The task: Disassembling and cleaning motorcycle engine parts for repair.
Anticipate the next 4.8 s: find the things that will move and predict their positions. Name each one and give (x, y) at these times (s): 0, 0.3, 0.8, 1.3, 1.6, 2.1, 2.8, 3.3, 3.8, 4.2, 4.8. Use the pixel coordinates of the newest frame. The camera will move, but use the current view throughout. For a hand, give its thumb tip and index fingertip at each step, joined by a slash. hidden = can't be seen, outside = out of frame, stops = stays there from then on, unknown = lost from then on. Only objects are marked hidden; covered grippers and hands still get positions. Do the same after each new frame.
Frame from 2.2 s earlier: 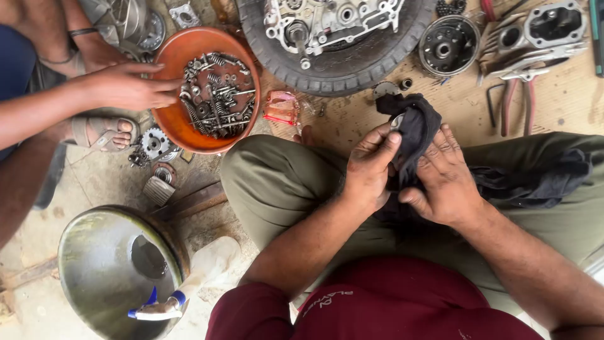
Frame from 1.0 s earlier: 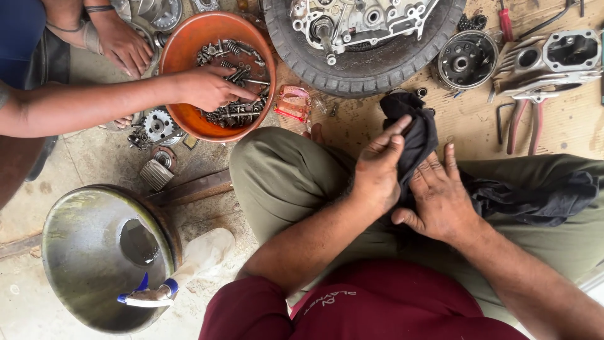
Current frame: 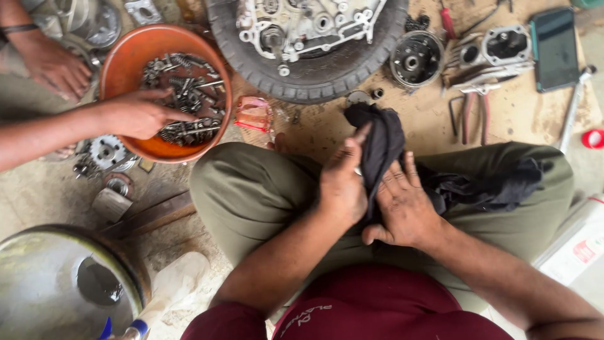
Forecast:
black cleaning rag: (382, 151) (395, 140) (404, 175) (393, 154) (403, 147) (386, 168) (388, 165) (429, 205) (402, 227) (402, 230) (403, 215)
round metal washer plate: hidden hidden (356, 139) (351, 141) (348, 142) (342, 139) hidden hidden (340, 105) (340, 108) (362, 133)
star-shaped metal cam: hidden (367, 165) (359, 159) (359, 162) (359, 164) (349, 174) (347, 170) (346, 167) hidden hidden hidden
left hand: (346, 140)/(373, 127) (355, 143)/(382, 136) (341, 135)/(365, 120) (340, 134)/(359, 152) (333, 134)/(356, 143) (329, 125)/(346, 147) (357, 131)/(373, 154) (333, 126)/(352, 147) (330, 120)/(345, 118) (332, 119)/(339, 119) (354, 129)/(351, 129)
right hand: (362, 237)/(372, 161) (366, 221)/(384, 141) (409, 244)/(387, 173) (359, 231)/(371, 160) (376, 211)/(379, 147) (372, 240)/(363, 176) (362, 244)/(362, 179) (482, 220)/(485, 224) (397, 202)/(387, 176) (390, 230)/(385, 225) (405, 170)/(400, 165)

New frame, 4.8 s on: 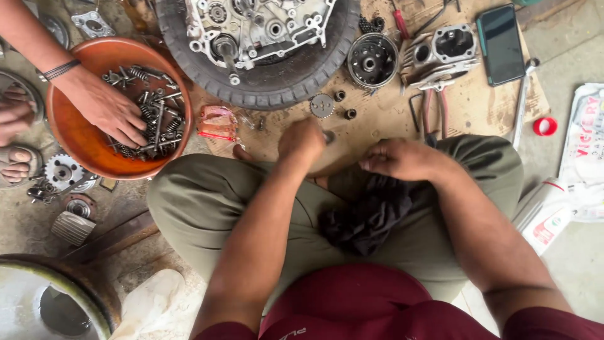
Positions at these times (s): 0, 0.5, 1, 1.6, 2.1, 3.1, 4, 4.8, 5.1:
orange bowl of bolts and springs: (119, 108) (119, 108) (119, 108) (119, 108) (129, 118) (141, 105) stops
small metal stopper arm: hidden hidden hidden hidden hidden (293, 126) (316, 123) (313, 145) (312, 151)
left hand: (318, 134)/(315, 133) (305, 116)/(304, 118) (336, 133)/(336, 131) (104, 182)/(89, 168) (68, 170)/(61, 168) (163, 132)/(159, 124) (311, 120)/(306, 95) (301, 128)/(303, 126) (307, 140)/(322, 136)
right hand: (367, 171)/(363, 166) (364, 164)/(363, 160) (369, 162)/(368, 157) (377, 162)/(376, 159) (379, 156)/(379, 152) (288, 134)/(293, 117) (317, 135)/(321, 124) (360, 121)/(360, 117) (377, 150)/(374, 149)

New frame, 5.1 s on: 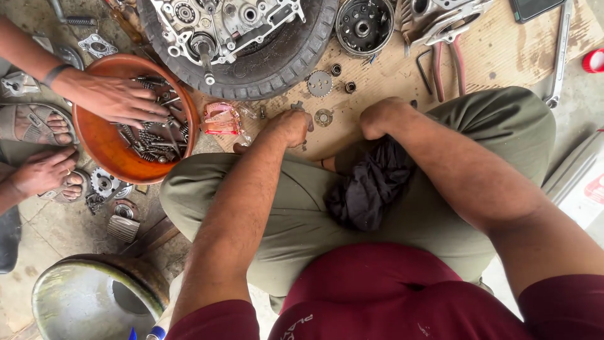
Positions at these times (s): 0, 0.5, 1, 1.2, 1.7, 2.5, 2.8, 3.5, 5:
left hand: (296, 134)/(312, 127) (310, 132)/(308, 130) (322, 138)/(321, 136) (330, 152)/(332, 150) (331, 169)/(315, 156) (340, 162)/(324, 153) (337, 162)/(328, 146) (137, 208)/(104, 206) (166, 224)/(166, 216)
right hand: (375, 131)/(374, 130) (371, 128)/(373, 127) (370, 129)/(377, 125) (364, 133)/(364, 124) (354, 142)/(360, 138) (361, 141)/(363, 133) (373, 136)/(372, 131) (355, 130)/(362, 125) (325, 190)/(307, 152)

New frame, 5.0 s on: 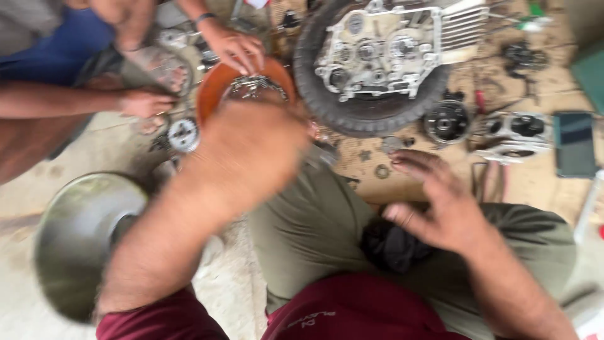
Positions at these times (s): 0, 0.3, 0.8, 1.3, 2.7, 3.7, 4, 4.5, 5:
gear shift shaft with linkage arm: (321, 153) (409, 205) (403, 83) (375, 73) (356, 57) (362, 50) (364, 49) stops
left hand: (285, 147)/(290, 142) (396, 184)/(398, 178) (292, 25)/(290, 19) (291, 10)/outside (325, 48)/(325, 53) (333, 34)/(331, 31) (339, 33)/(335, 27) stops
right hand: (391, 203)/(397, 164) (388, 216)/(413, 178) (387, 113)/(409, 93) (364, 103)/(383, 86) (350, 93)/(375, 59) (352, 88)/(377, 63) (352, 85)/(377, 67) (351, 83)/(376, 66) (357, 82)/(374, 67)

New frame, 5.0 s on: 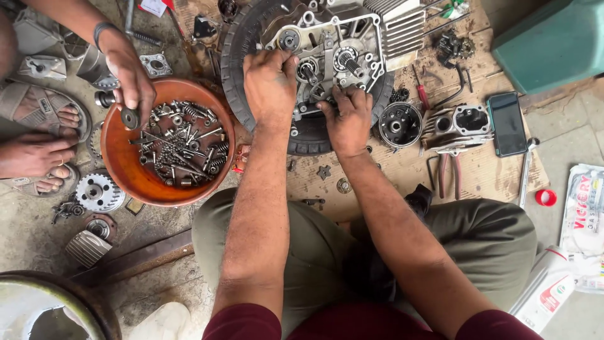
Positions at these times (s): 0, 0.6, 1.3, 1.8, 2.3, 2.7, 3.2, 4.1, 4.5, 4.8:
long steel ring wrench: (526, 175) (526, 175) (526, 175) (526, 175) (526, 175) (526, 175) (517, 187) (506, 198) (370, 138) (385, 140)
left hand: (295, 59)/(287, 52) (293, 55)/(286, 48) (295, 52)/(283, 46) (299, 53)/(288, 52) (297, 53)/(299, 49) (305, 53)/(297, 47) (269, 54)/(265, 52) (293, 58)/(282, 58) stops
right hand: (318, 104)/(334, 86) (319, 100)/(332, 82) (317, 100)/(339, 93) (317, 98)/(340, 96) (363, 112)/(375, 106) (527, 179)/(524, 184) (516, 216)/(523, 216) (521, 246)/(521, 230) (384, 163)/(377, 149) (396, 174)/(395, 155)

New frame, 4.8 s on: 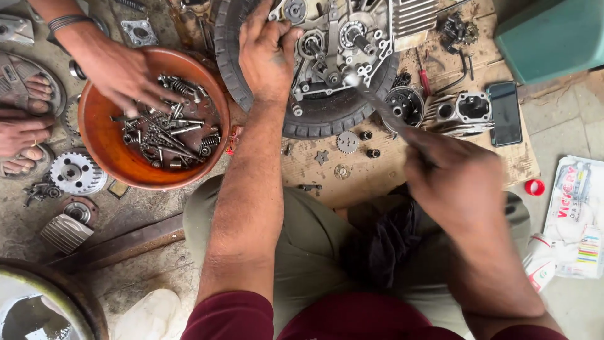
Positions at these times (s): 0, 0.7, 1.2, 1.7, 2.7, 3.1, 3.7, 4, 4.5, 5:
long steel ring wrench: (392, 118) (403, 123) (397, 119) (388, 123) (560, 194) (586, 205) (553, 221) (570, 209) stops
left hand: (301, 30)/(286, 32) (291, 25)/(284, 34) (289, 24)/(280, 31) (289, 25)/(279, 28) (249, 11)/outside (144, 5)/(147, 2) (126, 9)/(104, 11) (122, 22)/(97, 22) (128, 26)/(100, 25) (152, 2)/(152, 1)
right hand: (408, 149)/(407, 130) (411, 152)/(414, 135) (397, 138)/(399, 121) (389, 139)/(389, 124) unknown

